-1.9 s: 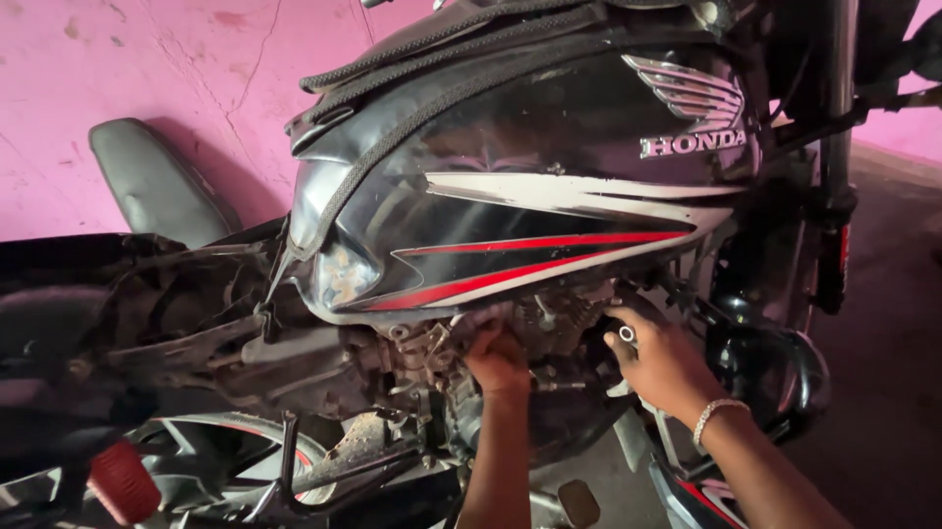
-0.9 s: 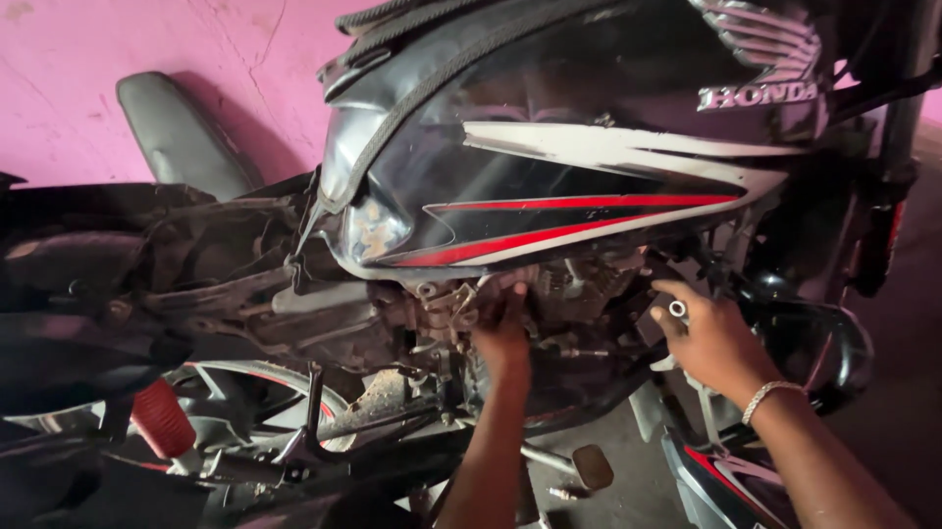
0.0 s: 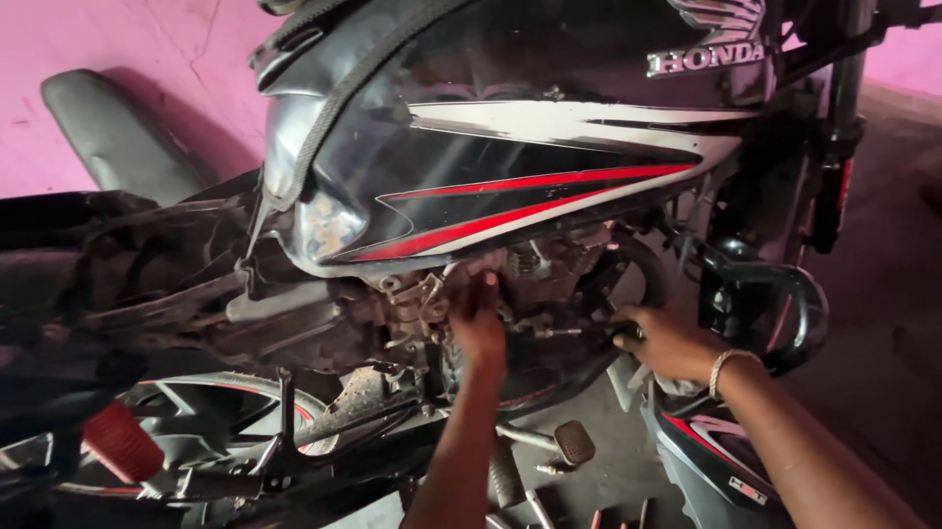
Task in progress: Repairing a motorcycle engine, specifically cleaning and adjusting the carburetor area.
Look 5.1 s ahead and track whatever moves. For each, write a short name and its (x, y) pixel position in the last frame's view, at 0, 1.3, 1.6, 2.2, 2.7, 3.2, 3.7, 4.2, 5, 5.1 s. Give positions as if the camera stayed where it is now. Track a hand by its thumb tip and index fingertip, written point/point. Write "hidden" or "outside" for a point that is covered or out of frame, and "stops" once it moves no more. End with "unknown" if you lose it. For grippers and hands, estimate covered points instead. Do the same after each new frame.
small metal socket: (630, 332) hidden hidden (600, 396) (596, 392) (596, 394) (604, 394) (608, 392) (631, 366) (630, 367)
left hand: (488, 277)/(484, 267) (483, 271)/(474, 261) (480, 263)/(475, 252) (477, 267)/(471, 255) (478, 271)/(467, 254) (483, 271)/(471, 256) (487, 270)/(478, 257) stops
right hand: (615, 345)/(612, 320) (598, 434)/(619, 428) (599, 447)/(597, 442) (592, 418)/(595, 408) (589, 415)/(591, 405) (593, 419)/(589, 404) (601, 419)/(588, 399) (608, 419)/(600, 400) (624, 386)/(632, 370) (625, 389)/(631, 371)

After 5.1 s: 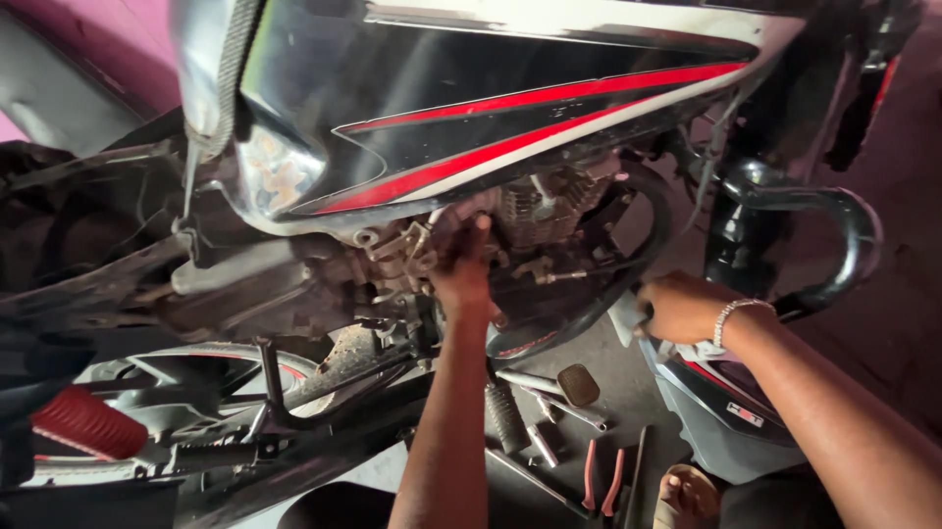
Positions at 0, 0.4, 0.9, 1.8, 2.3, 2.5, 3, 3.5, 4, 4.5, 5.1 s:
small metal socket: (645, 310) (646, 315) (649, 320) (609, 326) hidden hidden hidden hidden hidden hidden hidden
grey-white cloth rag: (692, 351) (692, 351) (692, 364) (655, 374) (581, 412) (570, 427) (620, 481) (612, 460) (567, 456) (444, 395) (406, 355)
left hand: (484, 221)/(477, 206) (480, 218)/(472, 210) (474, 222)/(454, 208) (458, 236)/(460, 238) (550, 341)/(553, 331) (553, 385)/(535, 343) (508, 421)/(500, 405) (492, 421)/(469, 391) (518, 457)/(486, 375) (473, 341)/(475, 322) (418, 321)/(410, 291)
right hand: (641, 334)/(645, 314) (637, 340)/(642, 321) (641, 346)/(640, 314) (602, 351)/(598, 332) (539, 306)/(530, 337) (534, 339)/(517, 355) (575, 451)/(587, 477) (609, 439)/(613, 434) (536, 456)/(537, 464) (489, 330)/(468, 296) (465, 238)/(469, 213)

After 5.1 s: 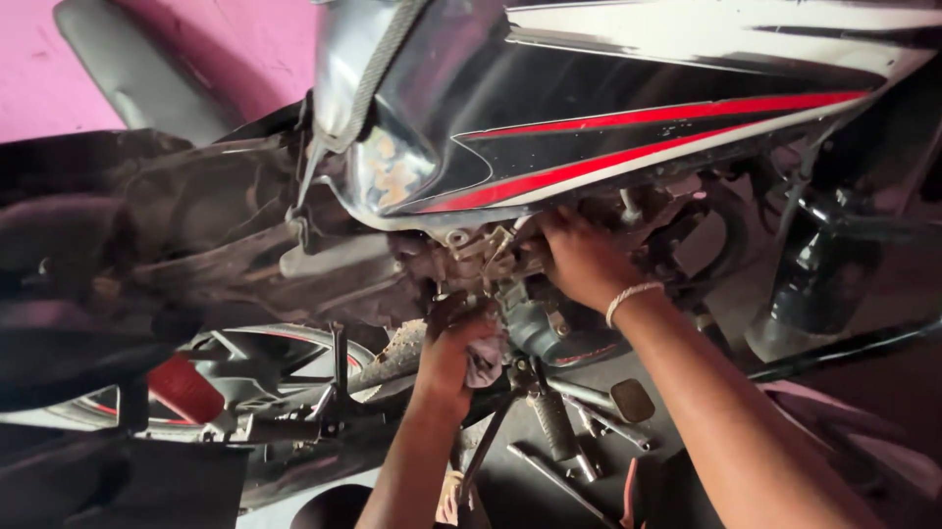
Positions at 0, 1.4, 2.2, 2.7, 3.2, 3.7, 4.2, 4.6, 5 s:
grey-white cloth rag: (486, 357) (501, 350) (497, 356) (568, 383) (558, 286) (559, 295) stops
left hand: (483, 324)/(474, 294) (508, 311)/(502, 289) (504, 315)/(487, 290) (554, 335)/(533, 324) (515, 257)/(526, 229) (534, 260)/(540, 236) (498, 258)/(519, 223) (498, 261)/(523, 224) (504, 260)/(541, 231)
right hand: (535, 246)/(542, 221) (540, 263)/(541, 241) (557, 271)/(552, 233) (557, 214)/(562, 205) (531, 237)/(544, 233) (524, 268)/(533, 246) (526, 276)/(538, 226) (517, 281)/(534, 214) (520, 277)/(535, 208)

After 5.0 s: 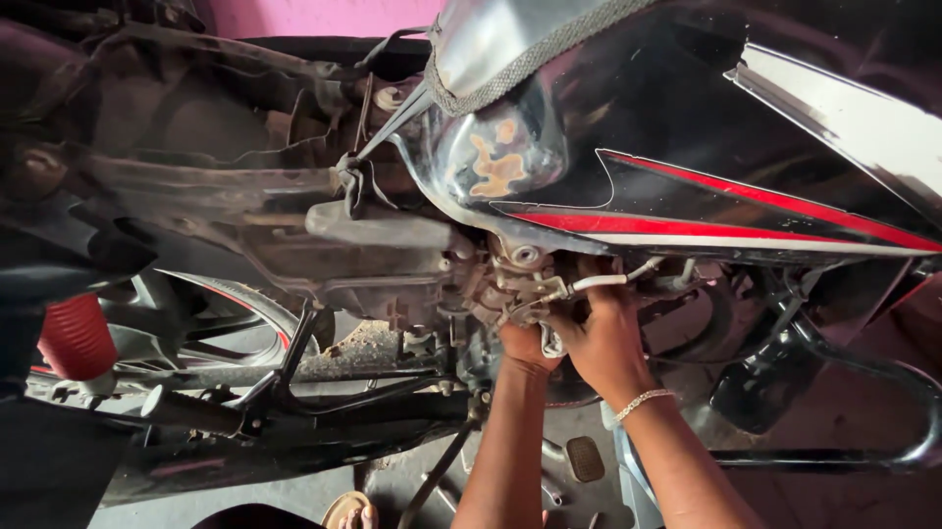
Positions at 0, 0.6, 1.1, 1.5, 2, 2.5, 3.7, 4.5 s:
grey-white cloth rag: (552, 341) (549, 339) (549, 337) (557, 344) (552, 343) (558, 353) (503, 366) (529, 371)
left hand: (502, 282)/(550, 264) (509, 276)/(544, 261) (521, 278)/(544, 265) (487, 281)/(536, 249) (497, 279)/(535, 251) (512, 294)/(541, 272) (492, 304)/(511, 302) (479, 285)/(515, 255)
right hand: (537, 309)/(575, 243) (538, 310)/(568, 247) (541, 309)/(569, 247) (538, 310)/(570, 249) (539, 316)/(568, 252) (536, 321)/(580, 257) (570, 318)/(602, 295) (567, 324)/(607, 291)

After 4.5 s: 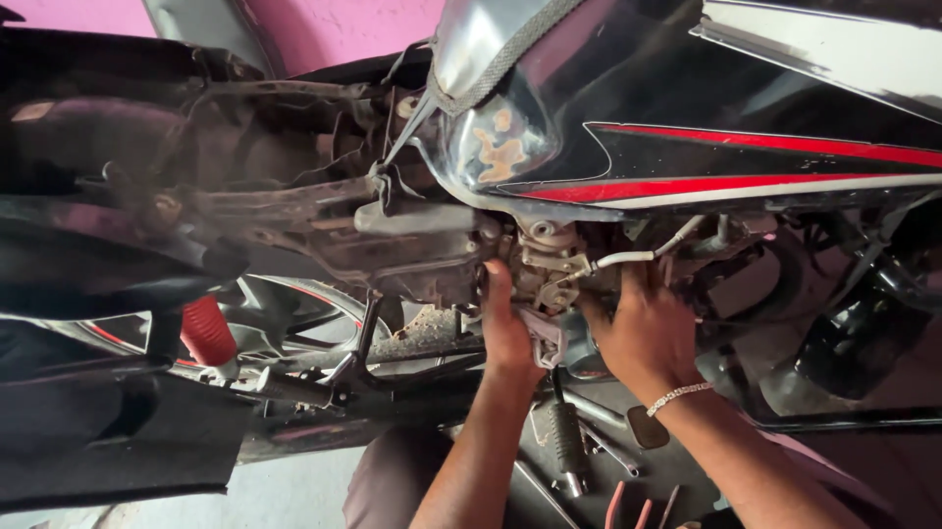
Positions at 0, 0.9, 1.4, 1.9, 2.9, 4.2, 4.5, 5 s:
grey-white cloth rag: (545, 339) (521, 364) (540, 362) (546, 356) (568, 352) (573, 346) (571, 342) (570, 331)
left hand: (490, 264)/(526, 234) (534, 273)/(519, 264) (529, 282)/(514, 263) (529, 272)/(527, 247) (511, 262)/(527, 267) (515, 247)/(535, 237) (512, 249)/(532, 236) (519, 245)/(527, 234)
right hand: (580, 294)/(617, 260) (573, 295)/(620, 260) (578, 301)/(610, 242) (577, 305)/(610, 236) (574, 302)/(612, 256) (575, 301)/(616, 257) (578, 303)/(616, 253) (589, 293)/(612, 233)

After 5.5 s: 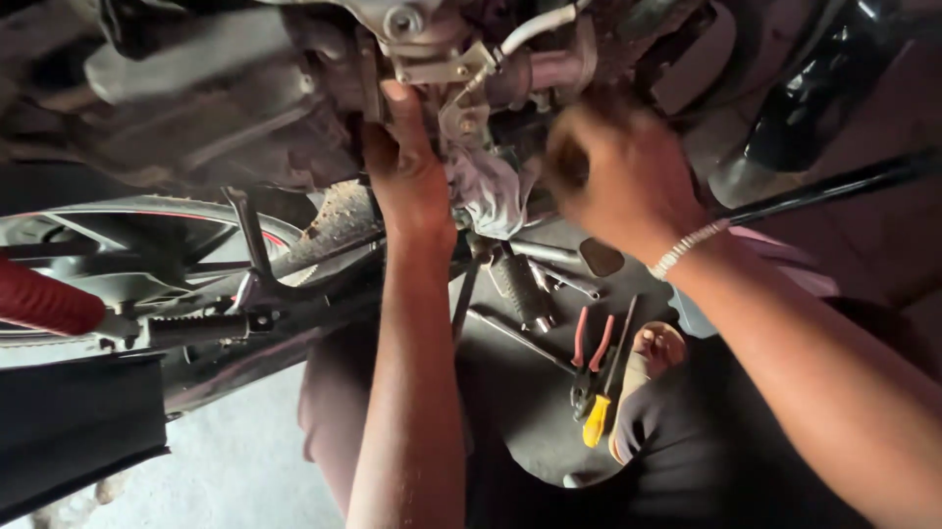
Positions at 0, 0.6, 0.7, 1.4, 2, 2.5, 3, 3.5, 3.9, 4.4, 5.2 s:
grey-white cloth rag: (486, 191) (451, 248) (450, 239) (467, 287) (485, 334) (374, 341) (375, 349) (430, 355) (470, 321) (462, 330) (457, 243)
yellow-handled screwdriver: (609, 382) (609, 372) (614, 358) (678, 355) outside (389, 317) (376, 324) (434, 328) (519, 274) (544, 235) (562, 197)
left hand: (392, 93)/(401, 71) (435, 203)/(411, 169) (428, 212)/(418, 182) (611, 390)/(618, 312) (423, 286)/(449, 284) (185, 286)/(261, 272) (199, 281)/(273, 274) (344, 225)/(400, 242) (485, 210)/(489, 223) (437, 184)/(429, 180) (466, 151)/(460, 109)
right hand: (550, 174)/(568, 154) (631, 354)/(630, 344) (626, 339)/(625, 329) (699, 358)/(677, 311) (911, 181)/(900, 92) (541, 329)/(515, 279) (546, 338)/(517, 285) (558, 353)/(521, 304) (617, 323)/(598, 275) (627, 289)/(603, 246) (638, 234)/(607, 200)

